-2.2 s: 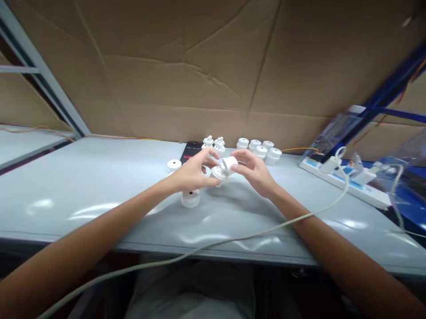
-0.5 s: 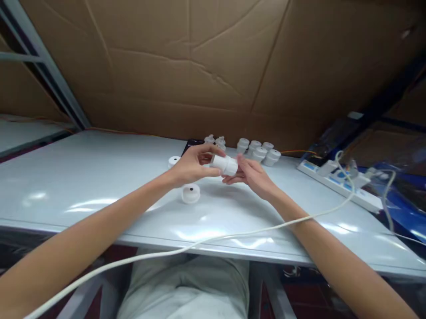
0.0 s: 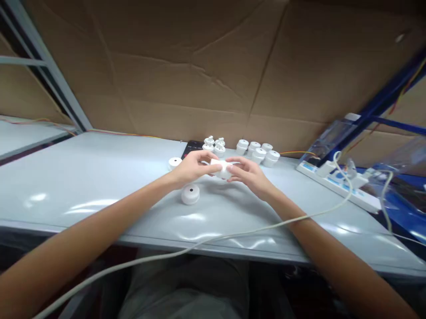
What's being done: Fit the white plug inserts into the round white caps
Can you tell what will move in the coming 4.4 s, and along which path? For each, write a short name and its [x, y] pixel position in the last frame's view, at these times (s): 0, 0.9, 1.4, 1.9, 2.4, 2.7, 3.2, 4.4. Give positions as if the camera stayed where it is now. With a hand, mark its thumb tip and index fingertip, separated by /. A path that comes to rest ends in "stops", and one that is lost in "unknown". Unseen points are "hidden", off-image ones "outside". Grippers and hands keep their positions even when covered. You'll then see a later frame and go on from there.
round white cap: [228, 170] [229, 166] [243, 156] [245, 152] stops
white plug insert: [218, 167] [222, 172] [242, 163] [244, 159] stops
round white cap: [190, 194] [190, 194] [190, 194] [190, 194] [190, 194] [190, 194] [198, 201] [225, 176]
white plug insert: [220, 152] [220, 152] [220, 152] [220, 152] [220, 152] [220, 152] [220, 152] [218, 183]
left hand: [225, 169]/[221, 164] [227, 170]/[217, 171] [221, 181]/[218, 180] [220, 181]/[217, 182] [219, 183]/[216, 183] [219, 182]/[216, 183] [208, 158]/[210, 158] [224, 193]/[223, 176]
right hand: [227, 165]/[225, 162] [229, 165]/[232, 159] [245, 160]/[245, 154] [249, 164]/[249, 152] [247, 168]/[251, 148] [246, 168]/[247, 149] [207, 211]/[198, 197] [226, 174]/[217, 168]

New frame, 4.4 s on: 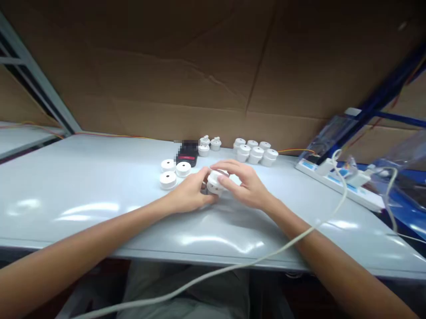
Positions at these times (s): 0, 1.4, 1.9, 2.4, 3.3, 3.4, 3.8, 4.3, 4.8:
round white cap: [216, 181] [214, 173] [218, 170] [217, 174] [220, 169] [220, 170] [223, 172] [231, 153] [229, 141]
white plug insert: [212, 187] [204, 173] [206, 170] [206, 174] [206, 170] [209, 175] [222, 183] [230, 162] [228, 149]
left hand: [218, 197]/[217, 179] [209, 158]/[206, 175] [211, 163]/[210, 170] [210, 161]/[209, 178] [215, 176]/[207, 171] [217, 183]/[207, 177] [219, 187]/[224, 167] unknown
right hand: [219, 177]/[210, 171] [213, 185]/[212, 172] [214, 183]/[217, 167] [214, 184]/[216, 171] [215, 174]/[220, 166] [216, 172]/[221, 164] [216, 176]/[227, 168] [231, 168]/[235, 168] [231, 182]/[231, 182]

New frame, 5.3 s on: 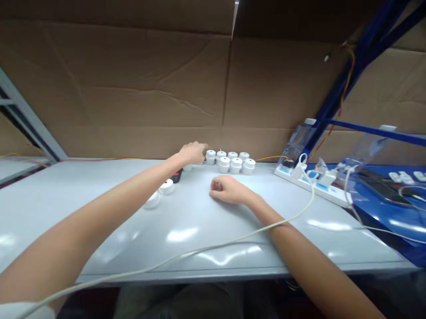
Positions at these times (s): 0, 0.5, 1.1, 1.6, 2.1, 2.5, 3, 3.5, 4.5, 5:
round white cap: [167, 186] [191, 185] [217, 184] [220, 183] [199, 185] [198, 188] [195, 188] [197, 188] [196, 186] [193, 189]
white plug insert: [198, 159] [198, 159] [200, 159] [201, 172] [195, 196] [188, 192] [186, 189] [186, 190] [183, 188] [181, 189]
right hand: [214, 193]/[214, 193] [207, 196]/[206, 190] [207, 189]/[207, 178] [216, 189]/[213, 181] [197, 190]/[200, 180] [194, 195]/[197, 183] [195, 198]/[193, 185] [191, 194]/[196, 183] [194, 188]/[198, 183] [194, 193]/[197, 178]

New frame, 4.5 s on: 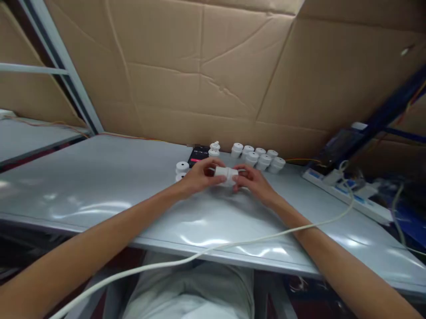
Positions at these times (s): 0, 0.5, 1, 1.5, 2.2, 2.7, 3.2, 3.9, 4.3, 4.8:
round white cap: [232, 175] [230, 177] [231, 176] [235, 180] [240, 155] stops
white plug insert: [221, 175] [219, 176] [221, 174] [229, 185] [239, 161] stops
round white cap: [180, 177] [180, 177] [180, 177] [180, 177] [180, 177] hidden hidden [237, 179] [235, 177] [236, 174]
white plug insert: [214, 153] [214, 153] [214, 153] [214, 153] [214, 153] [214, 153] [214, 153] [216, 155] [227, 183] [224, 173]
left hand: [228, 180]/[224, 170] [227, 170]/[220, 173] [229, 177]/[223, 170] [232, 194]/[228, 177] [239, 165]/[240, 151] [236, 166]/[239, 153] [195, 187]/[194, 181] [220, 159]/[217, 152] [231, 193]/[230, 178] [228, 168]/[229, 171]
right hand: [232, 177]/[233, 172] [232, 182]/[232, 167] [231, 177]/[228, 173] [228, 183]/[234, 182] [257, 156]/[258, 165] [250, 162]/[253, 172] [223, 192]/[220, 179] [236, 182]/[236, 175] [236, 179]/[234, 170] [237, 182]/[237, 169]

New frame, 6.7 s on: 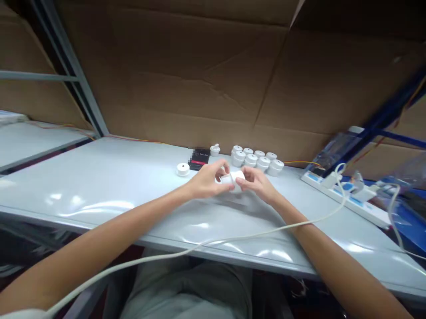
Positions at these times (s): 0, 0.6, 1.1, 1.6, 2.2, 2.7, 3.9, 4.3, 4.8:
round white cap: [238, 178] [229, 176] [226, 151] stops
white plug insert: [228, 180] [224, 181] [226, 158] stops
round white cap: [182, 169] [182, 169] [182, 169] [182, 169] [182, 169] [202, 178] [214, 178] [215, 180] [212, 182]
white plug insert: [215, 150] [215, 150] hidden hidden [233, 180] [223, 187] [229, 178] [225, 181] [225, 182]
left hand: [236, 188]/[229, 175] [230, 188]/[230, 176] [221, 158]/[225, 153] [219, 154]/[221, 143] [221, 190]/[233, 171] [205, 181]/[204, 174] [220, 186]/[219, 177] [222, 182]/[221, 179] [219, 171]/[217, 187]
right hand: [233, 180]/[239, 181] [230, 179]/[232, 173] [234, 177]/[234, 176] [236, 185]/[234, 184] [230, 186]/[228, 177] [224, 198]/[222, 178] [229, 186]/[229, 173] [224, 191]/[225, 177] [224, 192]/[226, 179]

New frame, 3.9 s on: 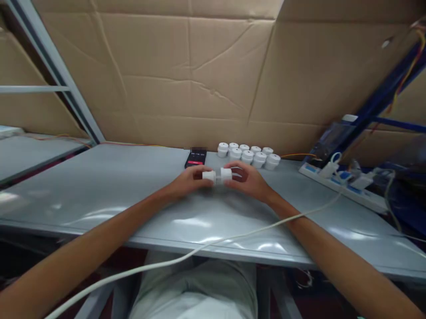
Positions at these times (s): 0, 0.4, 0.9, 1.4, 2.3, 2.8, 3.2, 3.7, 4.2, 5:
round white cap: [209, 177] [210, 179] [207, 181] [209, 180] [218, 178] [217, 177] [220, 162] [224, 153] [219, 152] [219, 152]
white plug insert: [226, 175] [221, 180] [219, 180] [220, 179] [208, 180] [214, 186] [219, 170] [223, 160] [217, 158] [217, 158]
left hand: [215, 184]/[215, 176] [217, 180]/[217, 177] [214, 170]/[214, 186] [216, 183]/[213, 176] [217, 189]/[211, 177] [214, 191]/[218, 175] [214, 178]/[219, 161] [218, 167]/[222, 152] [218, 171]/[224, 151] [220, 178]/[223, 179]
right hand: [224, 184]/[224, 171] [220, 189]/[221, 175] [219, 190]/[221, 177] [219, 185]/[222, 173] [220, 184]/[223, 172] [220, 180]/[223, 175] [228, 176]/[227, 175] [228, 185]/[225, 186] [223, 185]/[223, 186] [222, 181]/[228, 183]

